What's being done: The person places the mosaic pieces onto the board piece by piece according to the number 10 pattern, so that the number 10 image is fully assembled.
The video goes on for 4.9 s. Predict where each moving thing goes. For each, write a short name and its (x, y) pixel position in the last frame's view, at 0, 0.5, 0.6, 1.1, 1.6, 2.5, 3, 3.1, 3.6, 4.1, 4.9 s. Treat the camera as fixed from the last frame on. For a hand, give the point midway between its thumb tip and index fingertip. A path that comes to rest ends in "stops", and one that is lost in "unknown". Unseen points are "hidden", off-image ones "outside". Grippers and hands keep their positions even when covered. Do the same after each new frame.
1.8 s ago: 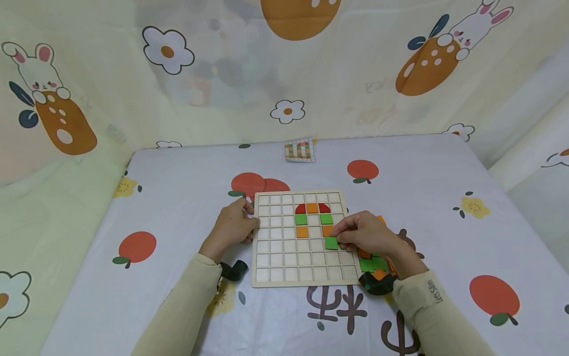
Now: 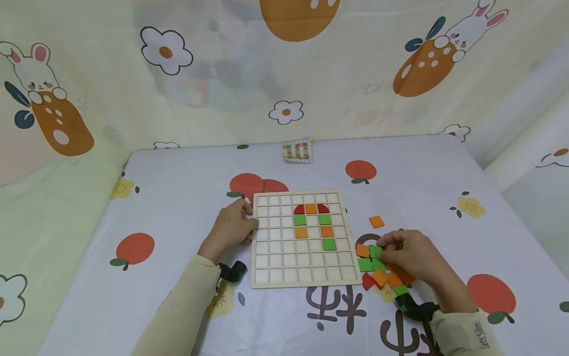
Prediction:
green square tile: (375, 251) (375, 254) (374, 251) (339, 239) (311, 242) (304, 244) stops
right hand: (383, 248) (381, 251) (380, 247) (349, 232) (322, 235) (315, 236) (314, 237) (314, 237) (326, 228) (381, 217) (376, 217)

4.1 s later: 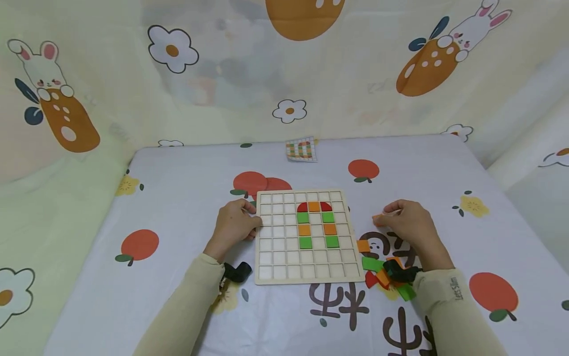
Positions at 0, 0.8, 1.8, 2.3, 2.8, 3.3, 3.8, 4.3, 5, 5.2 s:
orange square tile: (378, 220) (370, 218) (325, 248) (323, 251) stops
red quarter-circle tile: (371, 280) (371, 280) (371, 280) (371, 280) (371, 280) (371, 280) (371, 278) (368, 278) (352, 260) (346, 255)
right hand: (384, 216) (378, 216) (335, 242) (334, 244) (332, 244) (348, 244) (376, 272) (378, 277) (361, 253) (352, 249)

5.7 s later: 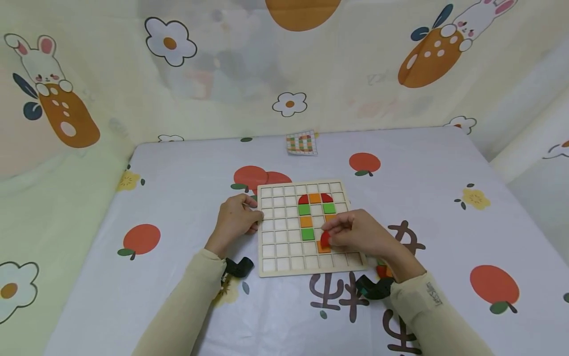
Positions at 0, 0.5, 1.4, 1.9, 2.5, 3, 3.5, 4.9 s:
red quarter-circle tile: (325, 239) (316, 242) (310, 246) stops
red quarter-circle tile: (374, 270) (374, 270) (374, 270) (374, 270) (374, 270) (382, 270) (379, 272) (346, 242)
right hand: (334, 234) (322, 234) (320, 239) (318, 239) (334, 234) (385, 269) (385, 272) (355, 236)

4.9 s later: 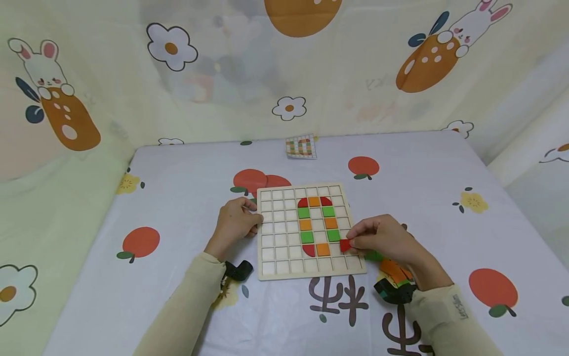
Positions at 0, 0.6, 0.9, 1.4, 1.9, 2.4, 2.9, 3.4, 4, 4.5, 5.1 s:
orange square tile: hidden hidden hidden hidden hidden (364, 241) (364, 243) (366, 243) (342, 223) (306, 209) (277, 204)
right hand: (354, 238) (348, 240) (347, 240) (346, 241) (347, 239) (368, 232) (375, 241) (375, 239) (353, 216) (317, 203) (287, 198)

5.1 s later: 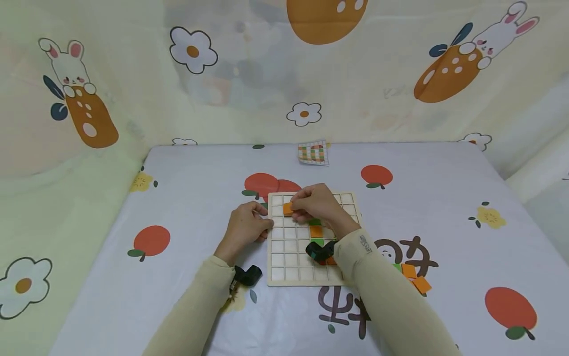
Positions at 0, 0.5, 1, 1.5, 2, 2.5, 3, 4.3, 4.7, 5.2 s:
green square tile: (381, 266) (381, 266) (381, 266) (381, 266) (381, 266) (382, 267) (381, 265) (329, 217) (311, 210) (296, 208)
right hand: (299, 203) (290, 204) (289, 205) (295, 205) (369, 233) (386, 267) (387, 261) (341, 213) (323, 206) (307, 203)

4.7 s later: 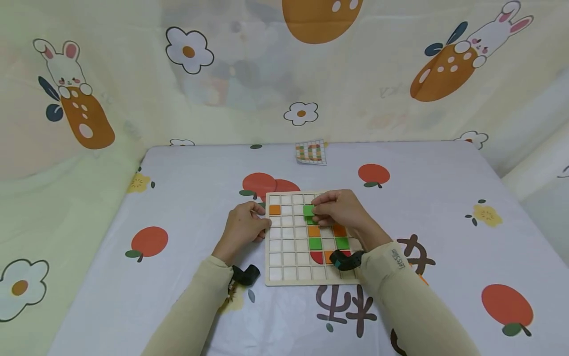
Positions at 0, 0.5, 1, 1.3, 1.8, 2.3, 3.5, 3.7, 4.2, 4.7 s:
green square tile: (309, 210) (294, 207) (287, 208) stops
orange square tile: (406, 268) (406, 268) (406, 268) (406, 268) (406, 268) hidden (407, 268) (406, 264) (373, 235) (339, 226)
right hand: (320, 205) (305, 202) (298, 202) (297, 203) (298, 204) (329, 200) (408, 265) (409, 260) (382, 228) (349, 220)

